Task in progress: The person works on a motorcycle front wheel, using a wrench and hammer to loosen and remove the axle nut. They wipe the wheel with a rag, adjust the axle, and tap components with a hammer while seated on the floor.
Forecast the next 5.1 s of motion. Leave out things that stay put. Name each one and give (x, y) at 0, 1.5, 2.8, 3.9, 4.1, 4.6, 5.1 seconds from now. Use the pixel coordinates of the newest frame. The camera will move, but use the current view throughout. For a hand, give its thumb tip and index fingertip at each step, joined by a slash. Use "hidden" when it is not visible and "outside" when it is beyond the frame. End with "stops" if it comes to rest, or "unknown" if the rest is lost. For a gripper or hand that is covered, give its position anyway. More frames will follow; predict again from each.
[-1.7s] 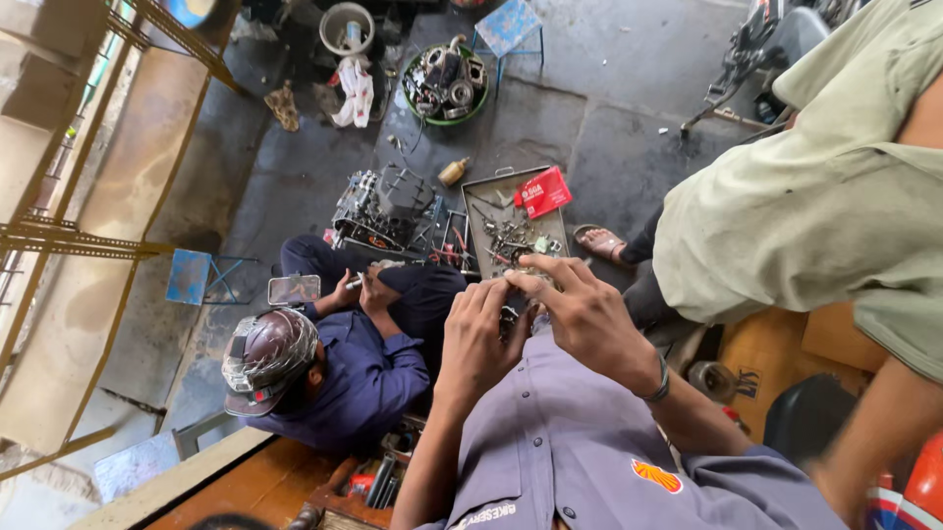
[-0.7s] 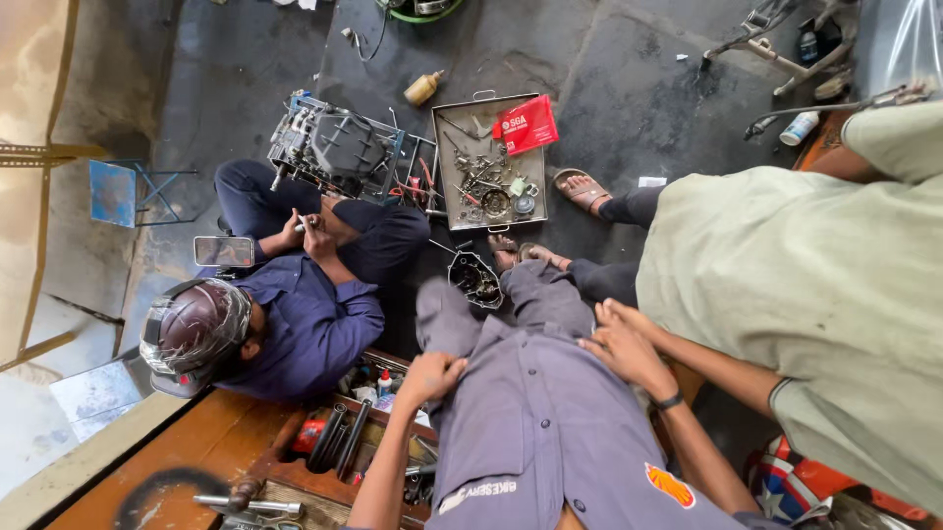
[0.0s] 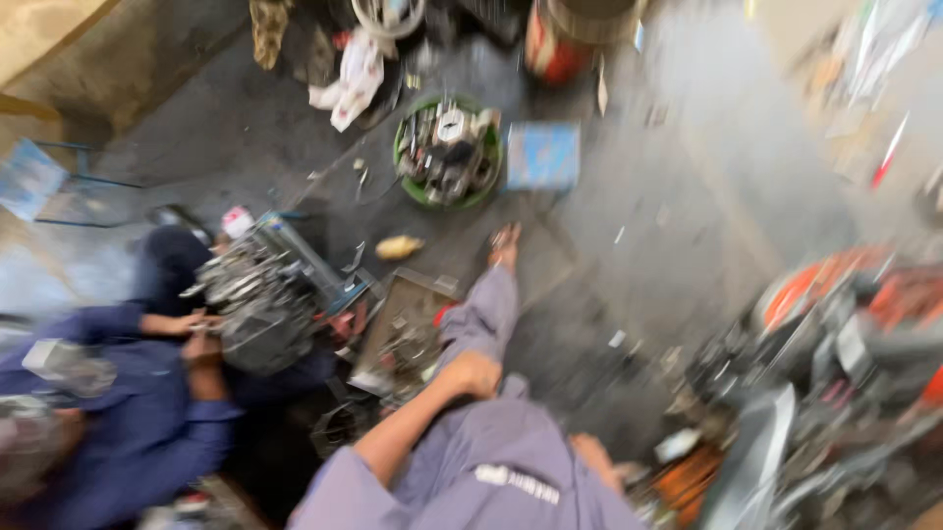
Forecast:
left hand: (502, 368)/(492, 360) (453, 154)/(433, 133) (463, 158)/(452, 150) (465, 157)/(456, 149) (466, 156)/(461, 151) (467, 159)/(463, 155) (460, 157)/(446, 149)
right hand: (548, 432)/(552, 434) (507, 174)/(485, 172) (492, 155)/(488, 133) (491, 151)/(487, 131) (491, 151)/(488, 132) (492, 155)/(489, 134) (490, 170)/(487, 133)

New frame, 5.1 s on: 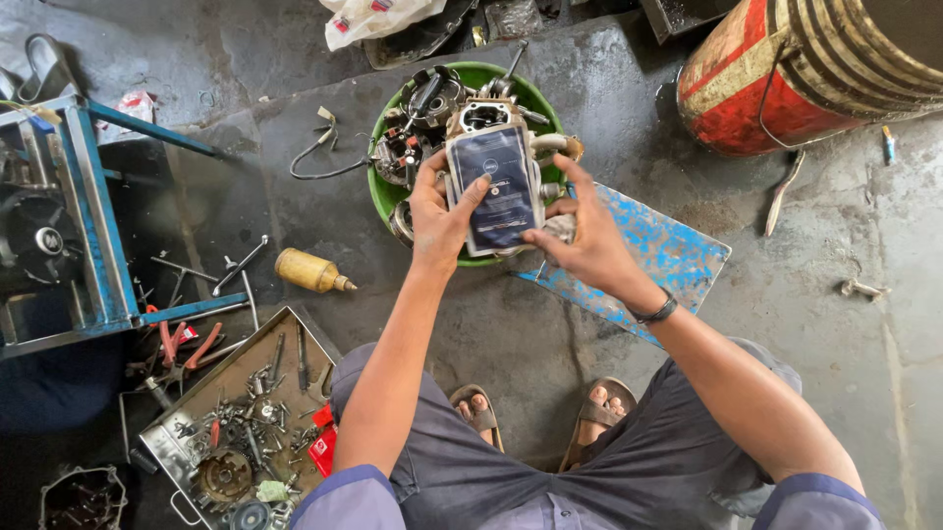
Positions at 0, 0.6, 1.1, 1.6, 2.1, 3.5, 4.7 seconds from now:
dark blue plastic packet: (494, 188) (463, 180) (463, 180) (463, 180) (463, 180) hidden hidden
grey rag: (556, 231) (679, 174) (827, 481) outside outside outside outside
left hand: (483, 185)/(466, 158) (447, 161)/(355, 138) (570, 464)/(539, 370) (622, 283)/(403, 93) outside outside outside
right hand: (529, 239)/(560, 166) (647, 161)/(748, 111) (845, 495)/(850, 496) outside outside outside outside

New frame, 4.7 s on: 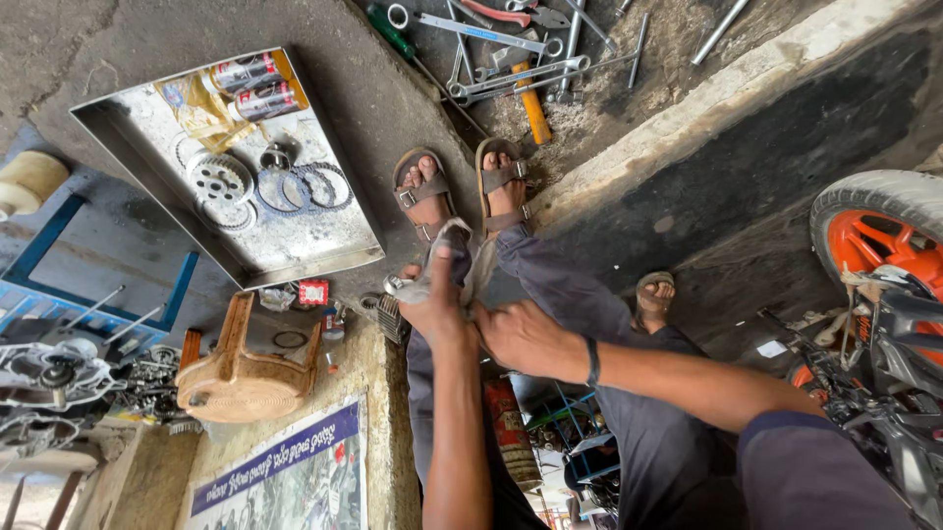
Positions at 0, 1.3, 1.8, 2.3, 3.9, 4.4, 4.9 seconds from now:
grey rag: (460, 265) (493, 282) (507, 299) (487, 321) (483, 312) (487, 287) (513, 268)
long steel ring spanner: (430, 299) (475, 285) (482, 286) (464, 301) (471, 288) (478, 271) (485, 328)
pliers with pink handle: (513, 13) hidden hidden hidden hidden (569, 52) (525, 248)
left hand: (442, 253)/(428, 248) (473, 252)/(487, 271) (499, 261)/(511, 274) (470, 275)/(477, 299) (476, 261)/(485, 281) (475, 241)/(487, 264) (494, 295)/(504, 284)
right hand: (488, 330)/(488, 320) (499, 198)/(495, 193) (528, 194)/(531, 190) (482, 98)/(487, 95) unknown

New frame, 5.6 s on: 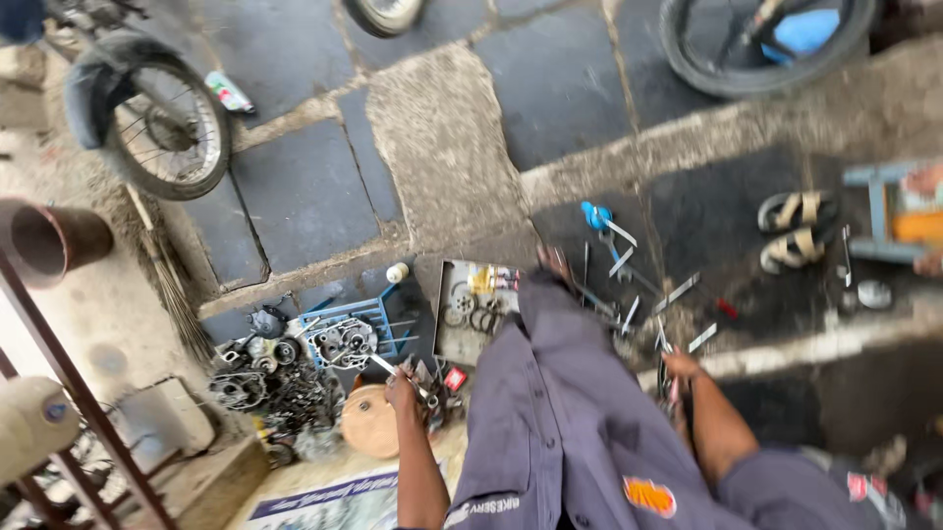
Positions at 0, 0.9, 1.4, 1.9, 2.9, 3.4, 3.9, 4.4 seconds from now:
grey rag: (667, 383) (496, 124) (520, 123) outside (427, 65) stops
long steel ring spanner: (402, 378) (364, 192) (377, 138) (410, 43) (440, 7) stops
pliers with pink handle: (665, 347) (521, 121) (527, 123) outside (455, 8) stops
left hand: (396, 350)/(412, 357) (378, 175)/(374, 202) (390, 142)/(371, 146) (422, 20)/(418, 41) (429, 17)/(424, 18) outside outside outside
right hand: (653, 325)/(659, 339) (485, 106)/(516, 128) (498, 109)/(529, 110) outside outside outside outside outside

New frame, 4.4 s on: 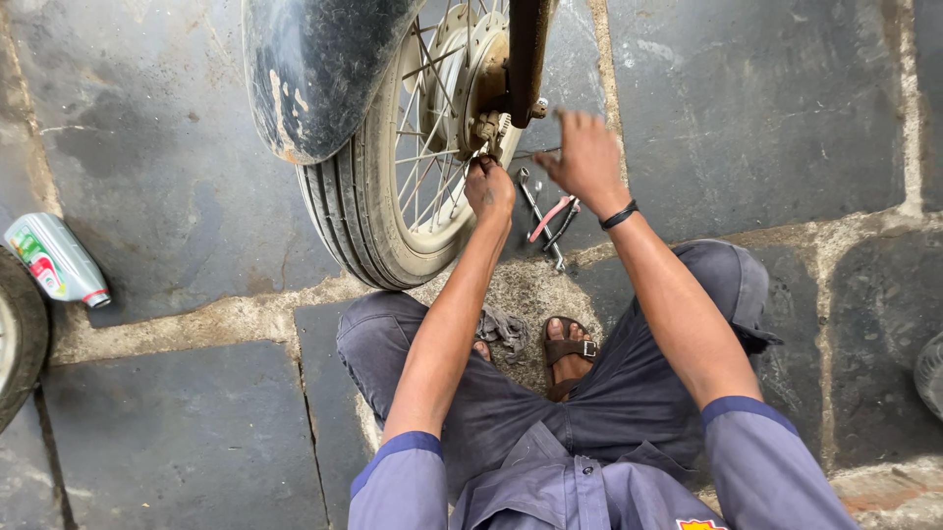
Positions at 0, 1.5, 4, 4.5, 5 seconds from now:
left hand: (482, 143)/(494, 162) (480, 148)/(500, 149) (488, 156)/(507, 149) (482, 147)/(500, 138) (483, 153)/(503, 147)
right hand: (533, 161)/(559, 111) (489, 148)/(540, 68) (491, 142)/(534, 92) (489, 141)/(548, 52) (492, 143)/(547, 59)

